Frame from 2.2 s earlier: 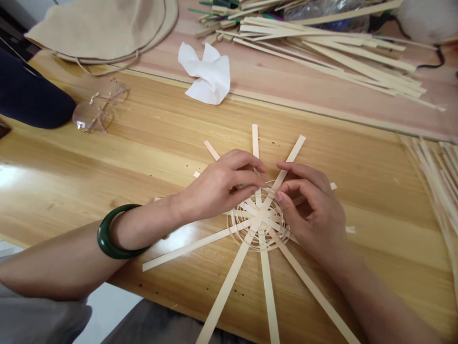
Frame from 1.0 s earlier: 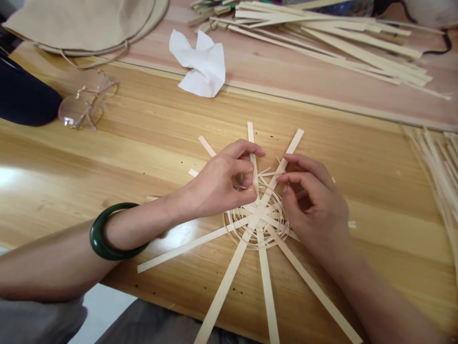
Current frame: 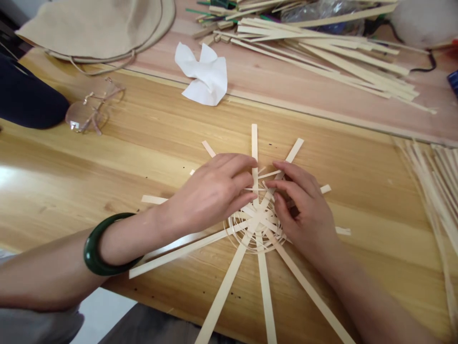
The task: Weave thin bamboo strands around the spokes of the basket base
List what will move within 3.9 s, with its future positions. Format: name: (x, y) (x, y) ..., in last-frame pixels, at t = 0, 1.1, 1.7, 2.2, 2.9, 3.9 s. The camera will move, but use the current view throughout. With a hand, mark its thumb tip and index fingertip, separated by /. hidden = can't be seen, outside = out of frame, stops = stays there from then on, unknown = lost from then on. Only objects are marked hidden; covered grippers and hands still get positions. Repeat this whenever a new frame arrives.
left hand: (257, 195)/(249, 190) (257, 187)/(251, 189) (263, 197)/(266, 191) (262, 198)/(265, 189) (265, 199)/(268, 190) (265, 200)/(270, 191)
right hand: (279, 193)/(266, 186) (283, 194)/(265, 191) (301, 190)/(294, 179) (290, 190)/(292, 196) (294, 188)/(296, 189) (283, 194)/(279, 196)

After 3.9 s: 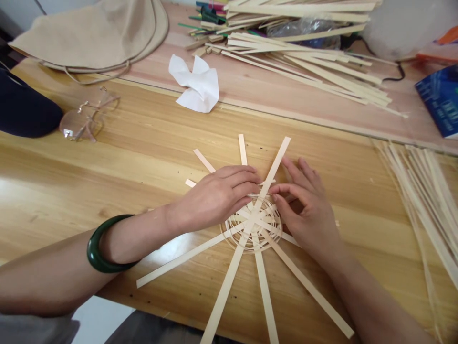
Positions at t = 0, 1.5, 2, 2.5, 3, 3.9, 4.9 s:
woven bamboo basket base with spokes: (253, 220) (251, 222) (249, 225) (248, 226) (247, 224) (245, 224) (244, 227)
left hand: (257, 201)/(261, 192) (235, 177)/(235, 177) (254, 195)/(255, 189) (254, 197)/(252, 195) (253, 194)/(252, 196) (247, 184)/(248, 189) (247, 195)/(251, 202)
right hand: (274, 194)/(270, 197) (258, 186)/(257, 190) (262, 188)/(256, 190) (278, 175)/(276, 179) (271, 178)/(269, 183) (268, 183)/(268, 188) (280, 180)/(271, 176)

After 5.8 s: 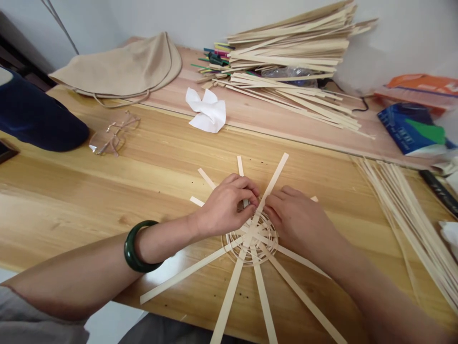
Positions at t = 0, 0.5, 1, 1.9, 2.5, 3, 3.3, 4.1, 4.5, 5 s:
woven bamboo basket base with spokes: (251, 234) (251, 231) (249, 231) (248, 231) (253, 222) (254, 217) (253, 220) (257, 217) stops
left hand: (253, 205)/(258, 211) (250, 200)/(259, 203) (246, 198)/(256, 198) (258, 202)/(262, 203) (253, 187)/(271, 177) (265, 185)/(260, 185) (271, 180)/(265, 190) (273, 194)/(276, 199) (270, 192)/(278, 197) (275, 189)/(279, 195)
right hand: (269, 205)/(269, 215) (265, 205)/(265, 212) (260, 213)/(264, 214) (260, 211)/(265, 215) (267, 205)/(270, 209) (270, 201)/(272, 207) (270, 203)/(272, 207) (270, 200)/(272, 205) (272, 200)/(272, 202) (273, 201)/(276, 205)

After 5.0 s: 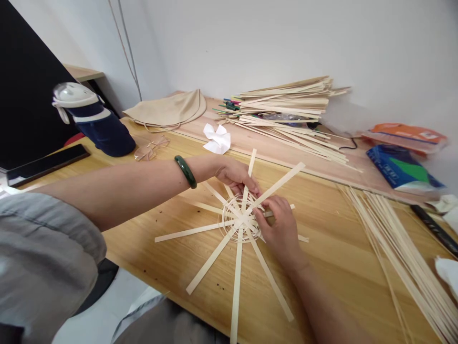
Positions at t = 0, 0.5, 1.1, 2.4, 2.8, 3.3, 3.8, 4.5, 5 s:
woven bamboo basket base with spokes: (242, 219) (242, 218) (241, 219) (264, 201) (267, 196) (268, 196) (268, 194) (253, 202) (252, 203)
left hand: (257, 196)/(261, 202) (259, 194)/(264, 200) (260, 193)/(261, 195) (257, 213)/(267, 189) (238, 180)/(247, 175) (240, 186)/(237, 197) (245, 201)/(257, 197) (250, 205)/(255, 209) (249, 207)/(255, 210)
right hand: (257, 207)/(259, 211) (257, 208)/(259, 211) (255, 209)/(255, 211) (278, 198)/(279, 204) (282, 196)/(283, 202) (283, 195)/(285, 201) (281, 195)/(282, 202) (268, 201)/(268, 205) (267, 200)/(268, 205)

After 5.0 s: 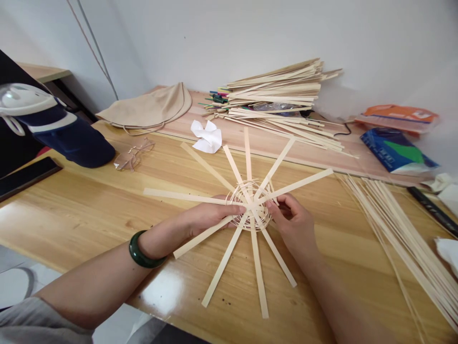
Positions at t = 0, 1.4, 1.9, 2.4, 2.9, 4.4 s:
woven bamboo basket base with spokes: (251, 205) (238, 184) (242, 190) (238, 187) (242, 192) (248, 190)
left hand: (248, 211)/(255, 213) (239, 195)/(246, 196) (241, 191)/(246, 190) (238, 189)/(244, 193) (240, 194)/(245, 196) (247, 194)/(251, 201)
right hand: (267, 201)/(268, 205) (278, 206)/(268, 191) (271, 209)/(257, 204) (269, 210)/(256, 200) (273, 204)/(264, 199) (269, 199)/(262, 198)

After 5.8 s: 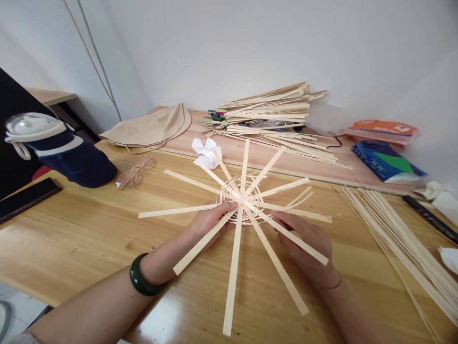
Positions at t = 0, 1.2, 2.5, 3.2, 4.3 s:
left hand: (241, 209)/(244, 209) (245, 204)/(253, 216) (240, 208)/(249, 213) (239, 206)/(252, 211) (246, 209)/(254, 214)
right hand: (279, 222)/(271, 215) (265, 221)/(256, 227) (275, 225)/(269, 223) (283, 224)/(267, 220) (272, 217)/(264, 224)

